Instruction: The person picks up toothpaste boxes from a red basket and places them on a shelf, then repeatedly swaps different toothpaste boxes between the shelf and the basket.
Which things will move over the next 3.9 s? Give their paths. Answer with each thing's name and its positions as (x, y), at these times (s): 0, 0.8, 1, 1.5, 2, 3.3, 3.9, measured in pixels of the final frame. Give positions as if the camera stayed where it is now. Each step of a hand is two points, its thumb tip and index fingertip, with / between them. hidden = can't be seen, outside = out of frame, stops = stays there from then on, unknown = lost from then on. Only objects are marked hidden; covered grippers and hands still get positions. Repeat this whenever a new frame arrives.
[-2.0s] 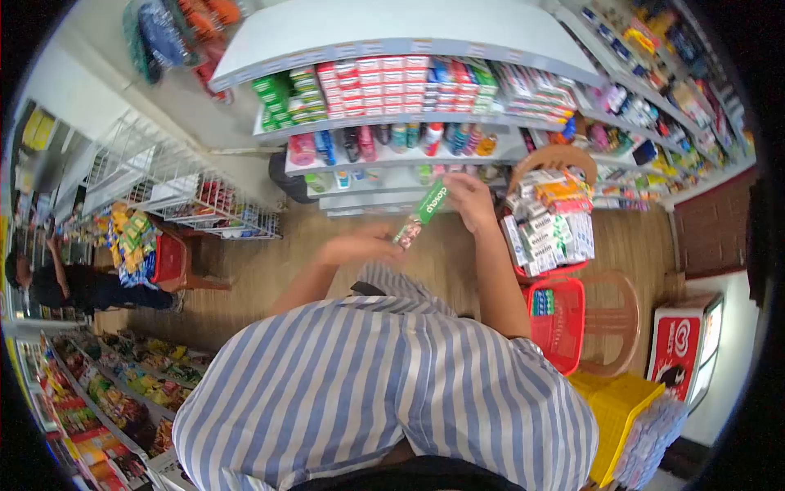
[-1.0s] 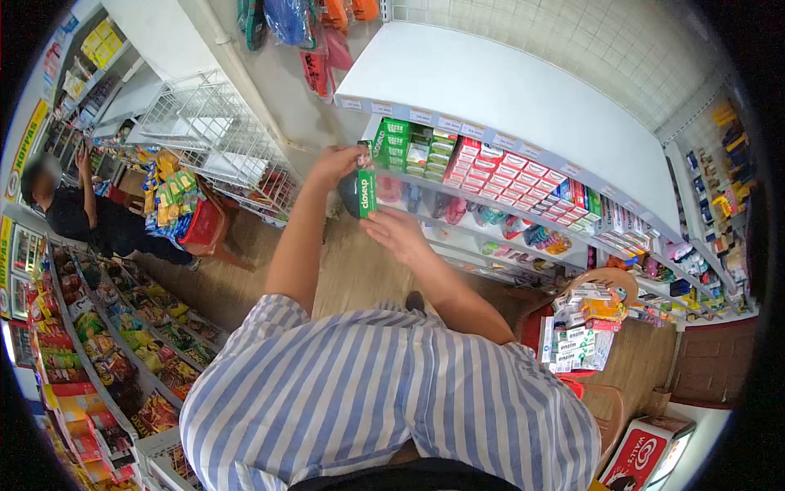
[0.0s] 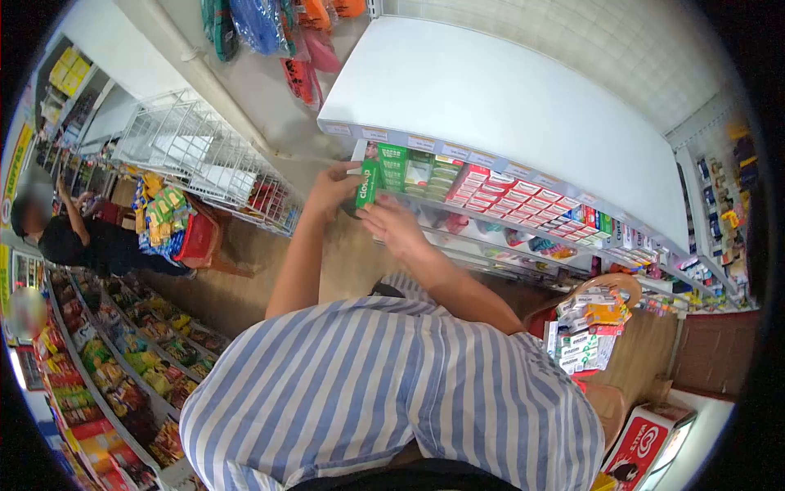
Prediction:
green Closeup toothpaste box: (369, 178) (377, 162) (378, 161) (379, 159) stops
left hand: (361, 175)/(360, 163) (365, 186)/(367, 161) (367, 182)/(368, 157) (368, 179)/(368, 154) (369, 180)/(368, 160) (361, 196)/(365, 179) (401, 274)/(405, 268)
right hand: (370, 202)/(366, 200) (376, 184)/(376, 184) (378, 184)/(377, 182) (379, 182)/(376, 181) (379, 187)/(378, 184) (370, 206)/(384, 182) (420, 260)/(423, 256)

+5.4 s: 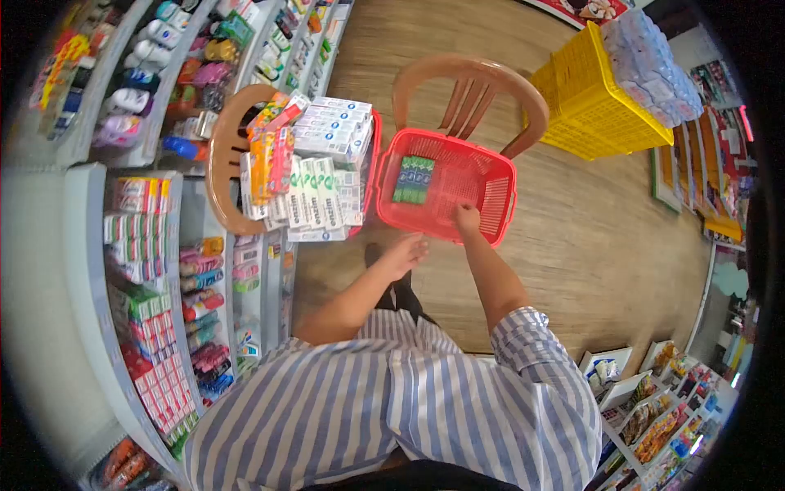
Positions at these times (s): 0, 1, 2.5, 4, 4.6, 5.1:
green Closeup toothpaste box: (426, 182) (424, 178) (352, 227) (218, 445) (207, 465) (199, 456)
left hand: (418, 232)/(422, 231) (417, 192)/(421, 202) (331, 216)/(324, 200) (202, 447)/(198, 440) (203, 464)/(202, 459) (200, 455)/(197, 450)
right hand: (452, 200)/(452, 202) (429, 169)/(433, 157) (383, 235)/(388, 221) (233, 439)/(230, 433) (221, 467)/(217, 459) (213, 459)/(211, 452)

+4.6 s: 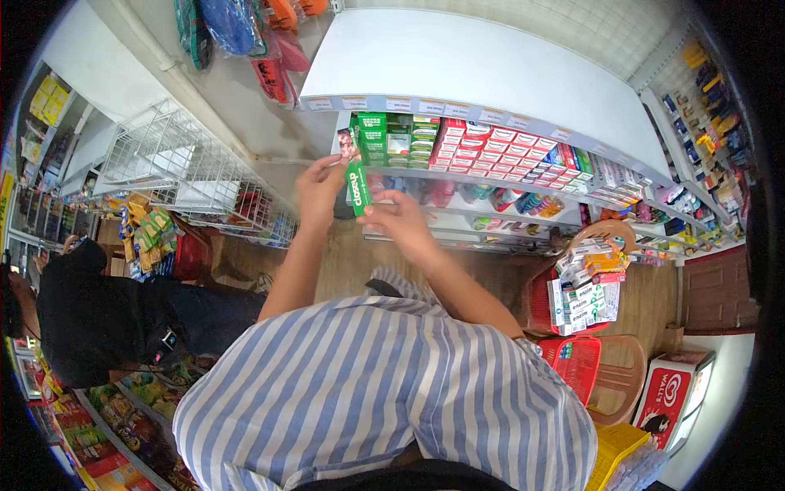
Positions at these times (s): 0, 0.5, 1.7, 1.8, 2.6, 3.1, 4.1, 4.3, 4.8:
green Closeup toothpaste box: (353, 172) (349, 153) (350, 135) (350, 135) (350, 127) (351, 126) (374, 125) stops
left hand: (345, 160)/(341, 155) (345, 153)/(344, 146) (342, 151)/(347, 144) (343, 151)/(347, 144) (346, 149)/(349, 141) (346, 146)/(351, 142) (457, 302)/(455, 298) (489, 319)/(486, 315) (573, 368)/(566, 370)
right hand: (369, 207)/(373, 198) (357, 184)/(363, 181) (358, 166)/(367, 163) (358, 164)/(368, 162) (358, 154)/(368, 160) (359, 152)/(368, 158) (508, 337)/(510, 337) (532, 368)/(531, 367) (550, 389)/(547, 388)

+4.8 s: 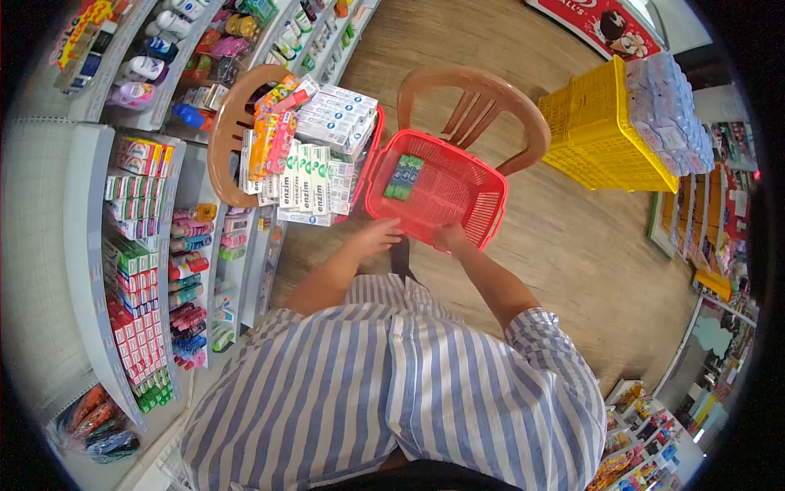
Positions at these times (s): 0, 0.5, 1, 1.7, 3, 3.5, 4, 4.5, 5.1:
green Closeup toothpaste box: (411, 179) (411, 179) (412, 177) (427, 189) (322, 232) (221, 316) (205, 384) (186, 415) (168, 410)
left hand: (394, 218)/(398, 222) (417, 191)/(419, 197) (411, 191)/(412, 195) (417, 190)/(416, 192) (314, 214)/(304, 190) (229, 329)/(211, 308) (198, 394)/(189, 382) (179, 424)/(172, 416) (165, 416)/(162, 409)
right hand: (435, 225)/(433, 227) (430, 185)/(435, 179) (421, 171)/(425, 158) (437, 171)/(447, 174) (330, 266)/(327, 236) (240, 336)/(236, 319) (221, 393)/(216, 383) (199, 422)/(194, 415) (178, 424)/(177, 417)

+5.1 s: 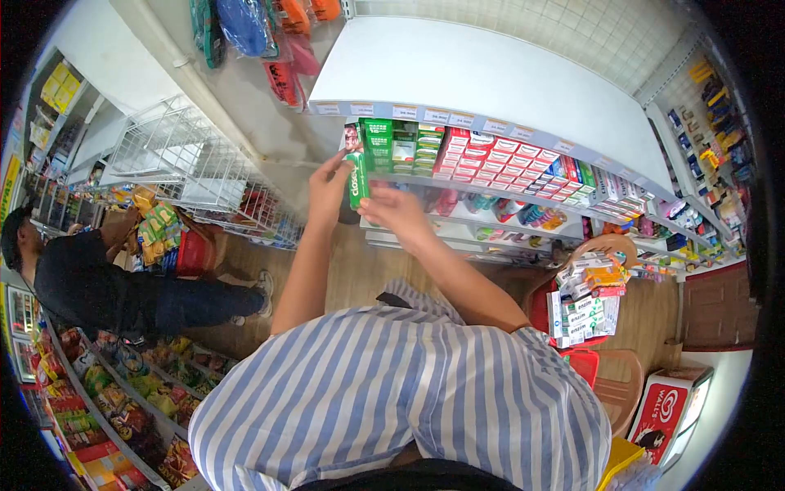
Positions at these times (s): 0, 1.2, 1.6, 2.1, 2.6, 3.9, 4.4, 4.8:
green Closeup toothpaste box: (356, 166) (358, 137) (358, 134) (358, 135) (361, 132) (361, 132) (368, 127) (368, 127)
left hand: (350, 160)/(348, 149) (342, 147)/(352, 143) (345, 148)/(352, 141) (358, 156)/(350, 138) (360, 151)/(352, 136) (367, 158)/(353, 147) (391, 188)/(344, 170) (411, 306)/(419, 293)
right hand: (365, 199)/(363, 192) (366, 155)/(362, 157) (366, 150)/(363, 153) (399, 184)/(396, 184) (434, 227)/(430, 228) (460, 243)/(459, 242) (474, 258)/(472, 255) (504, 331)/(502, 333)

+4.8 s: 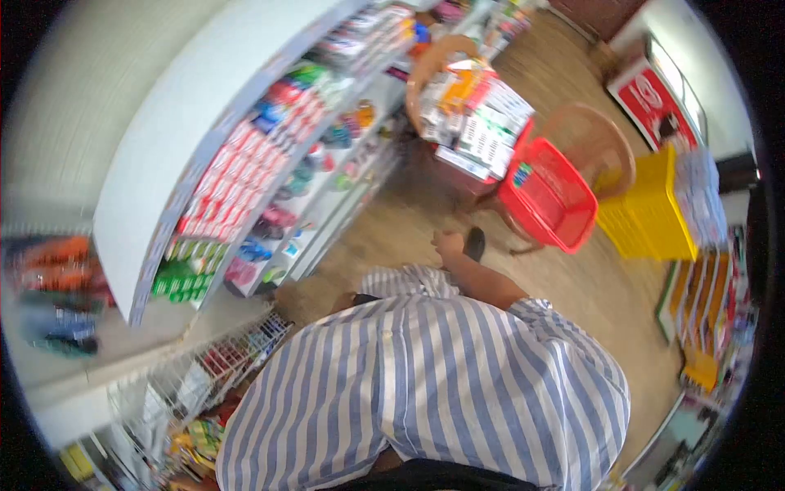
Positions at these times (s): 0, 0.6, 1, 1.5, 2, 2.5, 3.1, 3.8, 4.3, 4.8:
green Closeup toothpaste box: hidden (521, 179) (521, 179) (521, 179) (536, 195) (545, 167) (485, 148) (271, 265) (202, 332) (176, 310)
left hand: (360, 296)/(354, 281) (459, 223)/(459, 223) (532, 197)/(533, 201) (516, 189)/(514, 193) (533, 185)/(531, 186) (541, 141)/(536, 138) (479, 120)/(460, 109) (297, 290)/(249, 277) (233, 355)/(197, 347) (194, 332)/(174, 322)
right hand: (436, 230)/(437, 232) (552, 209)/(551, 211) (540, 183)/(541, 181) (528, 170)/(532, 168) (546, 190)/(553, 195) (560, 176)/(552, 168) (520, 169)/(492, 139) (308, 294)/(274, 257) (233, 352)/(209, 331) (197, 337)/(181, 314)

